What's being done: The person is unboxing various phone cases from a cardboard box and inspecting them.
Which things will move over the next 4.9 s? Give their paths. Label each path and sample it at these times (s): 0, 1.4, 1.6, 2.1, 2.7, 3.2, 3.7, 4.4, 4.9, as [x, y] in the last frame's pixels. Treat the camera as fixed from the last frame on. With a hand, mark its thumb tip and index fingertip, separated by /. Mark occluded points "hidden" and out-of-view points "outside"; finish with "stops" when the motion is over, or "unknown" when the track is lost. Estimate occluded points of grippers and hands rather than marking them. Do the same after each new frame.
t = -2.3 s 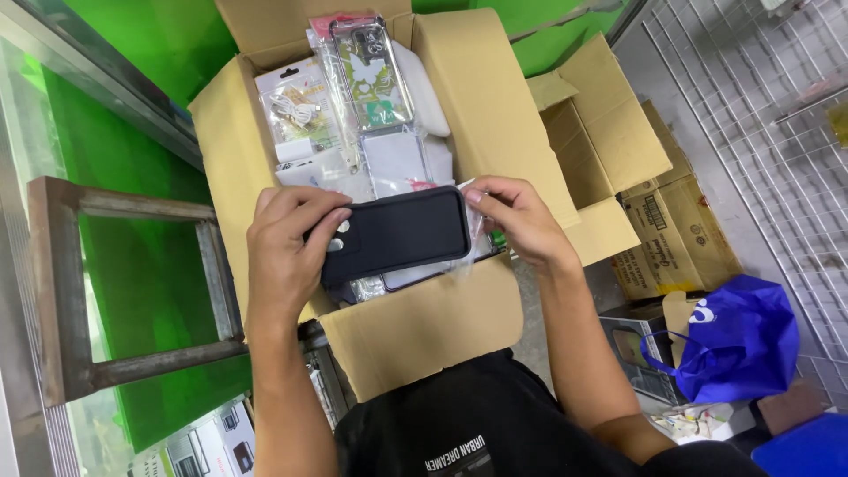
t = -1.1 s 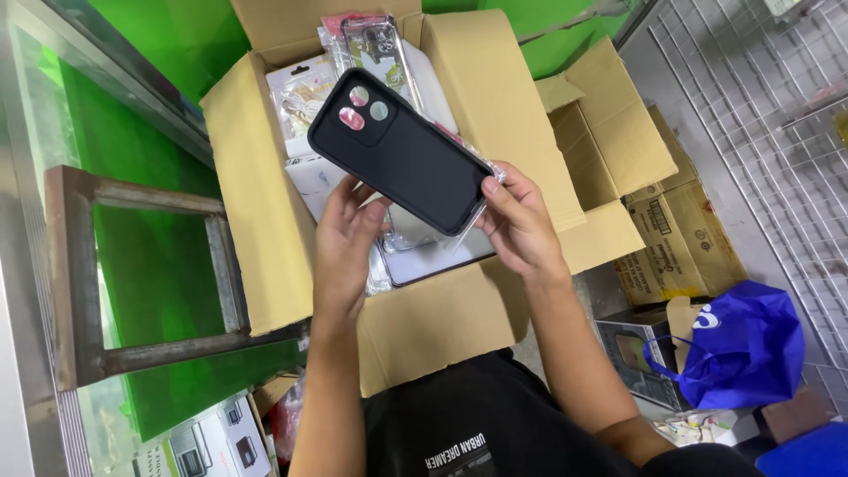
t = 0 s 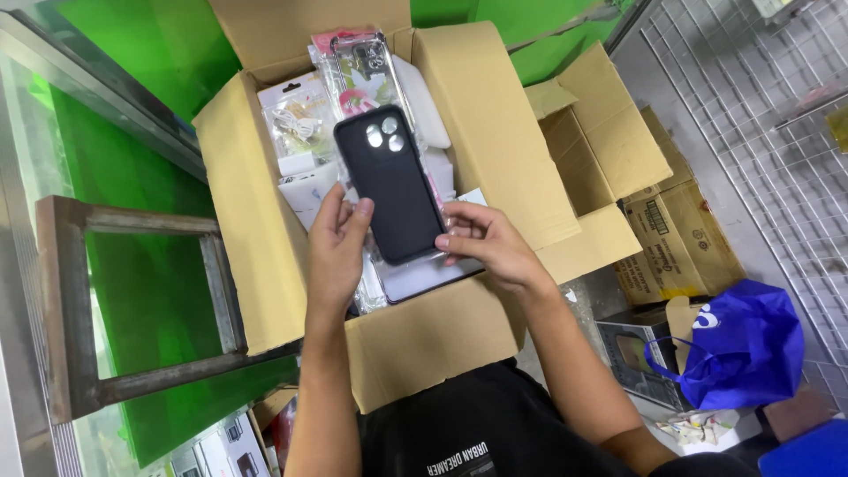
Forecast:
black phone case: [390, 184] [380, 132] [323, 125] [286, 116] stops
clear plastic sleeve with pink label: [390, 179] [380, 135] [324, 128] [282, 119] [293, 113] stops
clear phone case with gray rim: [406, 234] [406, 234] [406, 234] [406, 234] [406, 234] [406, 234] [396, 206] [393, 200] [452, 171]
clear plastic sleeve with teal label: [404, 233] [404, 233] [404, 233] [404, 233] [404, 233] [404, 233] [391, 193] [391, 182] [473, 157]
white foam insert sheet: [403, 231] [403, 231] [403, 231] [403, 231] [403, 231] [403, 231] [394, 207] [392, 202] [454, 171]
left hand: [367, 207]/[356, 185] [360, 189]/[344, 157] [312, 173]/[294, 150] [286, 159]/[248, 136] [303, 169]/[293, 147] [303, 175]/[290, 153] [362, 216]/[352, 205] [364, 225]/[347, 208] [404, 221]/[391, 211]
right hand: [443, 241]/[436, 215] [413, 156]/[413, 131] [360, 175]/[364, 121] [322, 171]/[315, 120] [328, 170]/[322, 153] [335, 176]/[321, 145] [405, 209]/[405, 186] [424, 230]/[426, 205] [451, 212]/[456, 186]

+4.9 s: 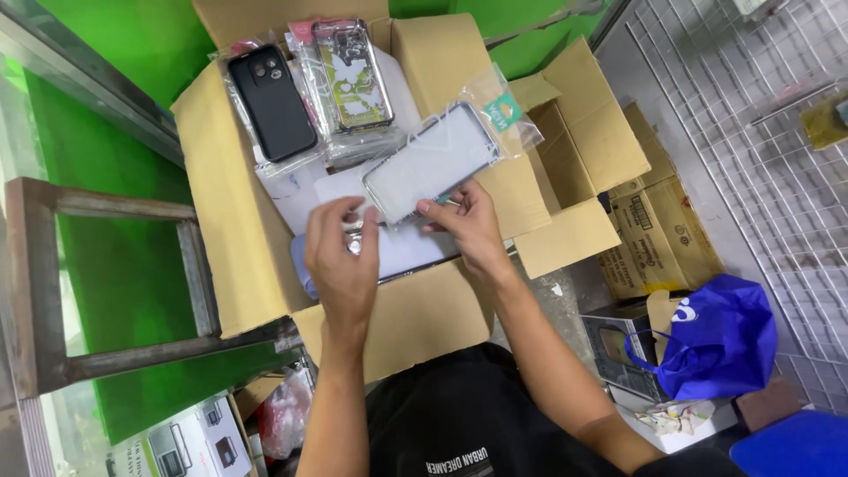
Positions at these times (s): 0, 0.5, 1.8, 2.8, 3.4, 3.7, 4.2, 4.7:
clear phone case with gray rim: [431, 163] [437, 155] [440, 149] [451, 161] [470, 156] [472, 161] [465, 168] [454, 162]
clear plastic sleeve with teal label: [450, 150] [457, 141] [459, 135] [472, 145] [485, 147] [496, 152] [489, 158] [474, 152]
white foam insert sheet: [431, 163] [437, 155] [440, 149] [451, 161] [470, 156] [472, 161] [465, 168] [454, 162]
left hand: [373, 212]/[361, 202] [420, 208]/[404, 197] [374, 208]/[378, 206] [379, 211]/[378, 212] [384, 209]/[378, 202] [414, 201]/[403, 196] [400, 201]/[395, 200] [393, 211]/[395, 209]
right hand: [425, 205]/[431, 178] [432, 199]/[440, 177] [442, 185]/[449, 167] [453, 205]/[462, 186] [469, 195]/[472, 176] [464, 198]/[463, 180] [453, 208]/[458, 184] [463, 195]/[460, 193]

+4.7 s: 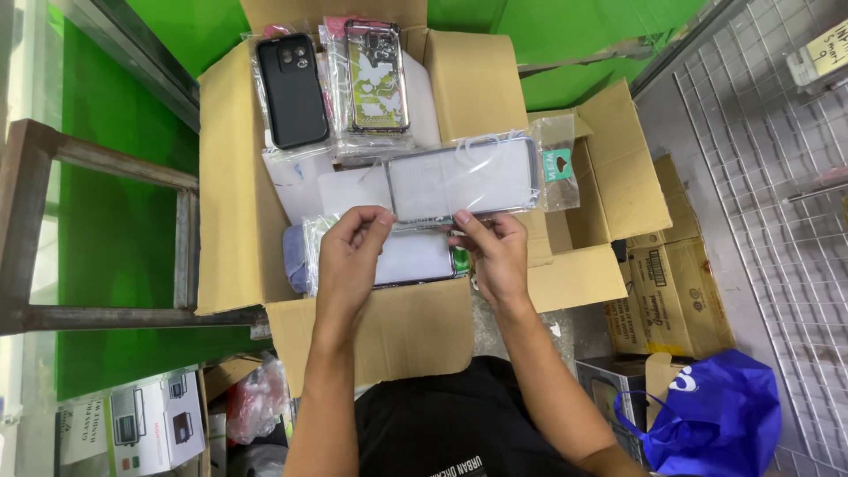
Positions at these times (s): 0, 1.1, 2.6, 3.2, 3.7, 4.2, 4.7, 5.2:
clear phone case with gray rim: [462, 182] [450, 190] [445, 189] [443, 186] [404, 191] [344, 204] [331, 195] [378, 196]
clear plastic sleeve with teal label: [482, 175] [472, 183] [465, 182] [461, 178] [475, 168] [523, 140] [477, 112] [411, 146]
white foam insert sheet: [462, 182] [450, 190] [445, 189] [443, 186] [404, 191] [342, 204] [328, 195] [377, 194]
left hand: [390, 219]/[393, 217] [369, 214]/[373, 211] [367, 219]/[373, 214] [379, 226]/[373, 216] [363, 231]/[342, 215] [290, 235]/[274, 219] [256, 207]/[240, 189] [321, 159]/[304, 148]
right hand: [463, 215]/[461, 213] [454, 224]/[453, 219] [453, 227]/[449, 222] [454, 225]/[450, 218] [473, 209]/[471, 200] [503, 188]/[508, 168] [467, 181]/[463, 172] [436, 224]/[426, 201]

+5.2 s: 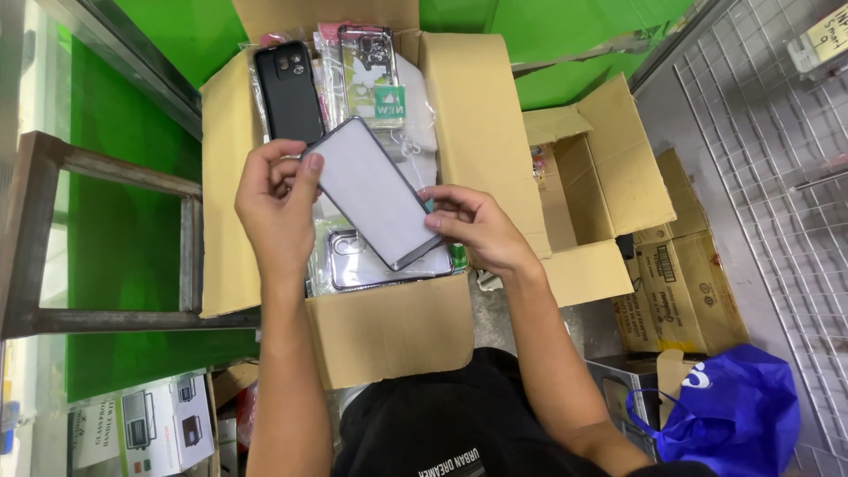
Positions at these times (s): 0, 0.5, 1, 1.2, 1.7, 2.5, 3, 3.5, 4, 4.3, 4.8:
clear phone case with gray rim: [374, 193] [399, 172] [397, 177] [401, 175] [414, 174] [451, 160] [489, 148] [471, 154] [445, 157] [425, 161] [359, 204]
clear plastic sleeve with teal label: [404, 143] [431, 146] [431, 150] [437, 150] [447, 150] [481, 146] [513, 149] [496, 147] [476, 138] [452, 137] [496, 136]
white foam insert sheet: [372, 191] [398, 171] [395, 175] [399, 173] [411, 171] [417, 155] [373, 154] [379, 177] [369, 184] stops
left hand: [316, 158]/[300, 149] [405, 220]/[397, 195] [415, 235]/[406, 208] [417, 231]/[409, 205] [423, 230]/[418, 209] [402, 202]/[390, 186] [330, 185]/[325, 168] [335, 181]/[326, 167] [409, 198]/[400, 191] [401, 195]/[392, 194] [332, 231]/[323, 226]
right hand: [432, 219]/[422, 197] [441, 203]/[437, 184] [436, 211]/[430, 191] [439, 210]/[433, 190] [448, 216]/[443, 192] [479, 204]/[482, 183] [516, 193]/[519, 173] [503, 198]/[504, 179] [475, 205]/[478, 181] [465, 211]/[463, 188] [497, 190]/[497, 176]

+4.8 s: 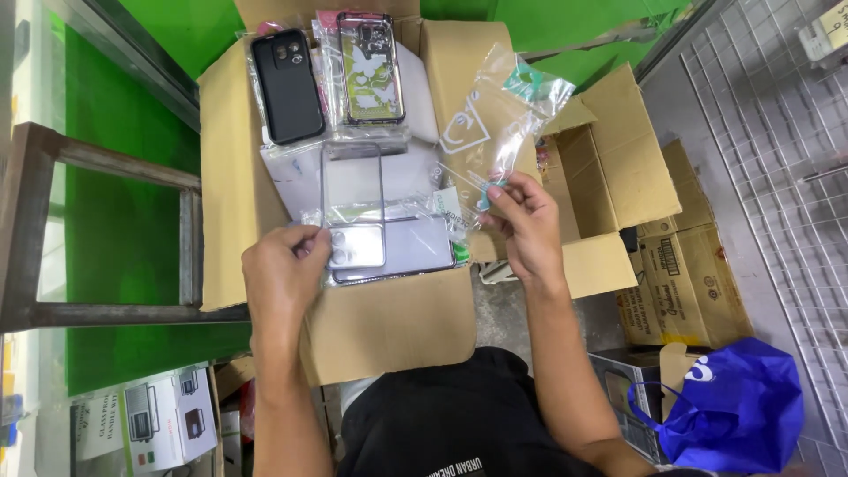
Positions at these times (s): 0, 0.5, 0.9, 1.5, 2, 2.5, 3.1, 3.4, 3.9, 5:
clear phone case with gray rim: [354, 205] [376, 222] [381, 215] [381, 215] [381, 215] [381, 215] [381, 217] [380, 213] [386, 170] [414, 156]
clear plastic sleeve with teal label: [496, 136] [441, 142] [403, 147] [417, 146] [398, 160] [408, 175] [446, 153] [453, 166] [446, 173] [427, 167]
left hand: [326, 234]/[316, 228] [346, 240]/[333, 221] [373, 242]/[359, 205] [395, 230]/[371, 204] [376, 224]/[349, 190] [382, 229]/[354, 196] [383, 255]/[370, 228] [389, 266]/[388, 255] [405, 246]/[397, 231] [352, 194]/[354, 180]
right hand: [496, 193]/[497, 177] [464, 186]/[460, 173] [439, 189]/[430, 169] [426, 231]/[428, 203] [438, 223]/[442, 200] [426, 236]/[435, 201] [476, 207]/[480, 189] [480, 208]/[482, 187] [475, 212]/[471, 190] [477, 214]/[470, 192]

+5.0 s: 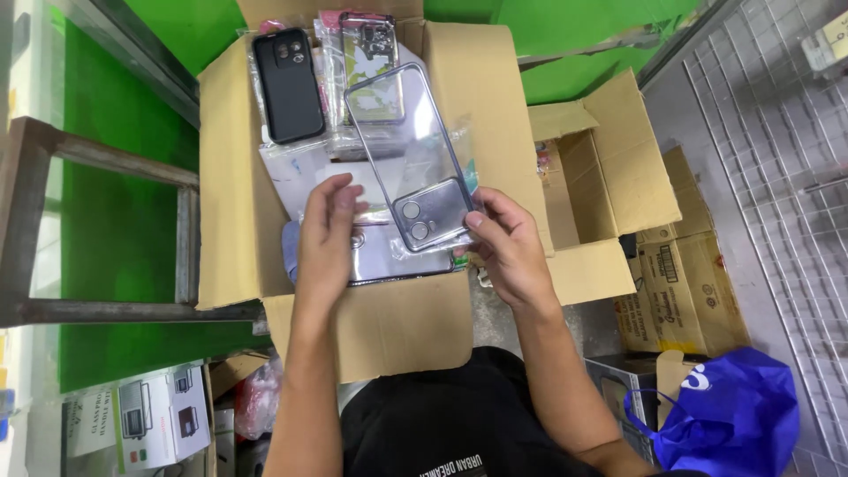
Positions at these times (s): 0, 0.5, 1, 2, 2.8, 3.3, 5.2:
clear phone case with gray rim: [411, 158] [367, 177] [309, 144] [293, 94] [298, 93] [298, 93] hidden
clear plastic sleeve with teal label: [424, 170] [360, 162] [307, 129] [295, 85] [298, 85] [298, 85] hidden
left hand: [347, 195]/[350, 181] [298, 183]/[286, 145] [259, 136]/[240, 109] [267, 142]/[263, 127] [282, 155]/[268, 118] [378, 212]/[376, 191] [582, 158]/[580, 159]
right hand: [472, 217]/[465, 194] [427, 220]/[420, 203] [346, 190]/[344, 163] [311, 142]/[308, 111] [313, 155]/[309, 119] [422, 187]/[425, 166] [564, 151]/[562, 148]

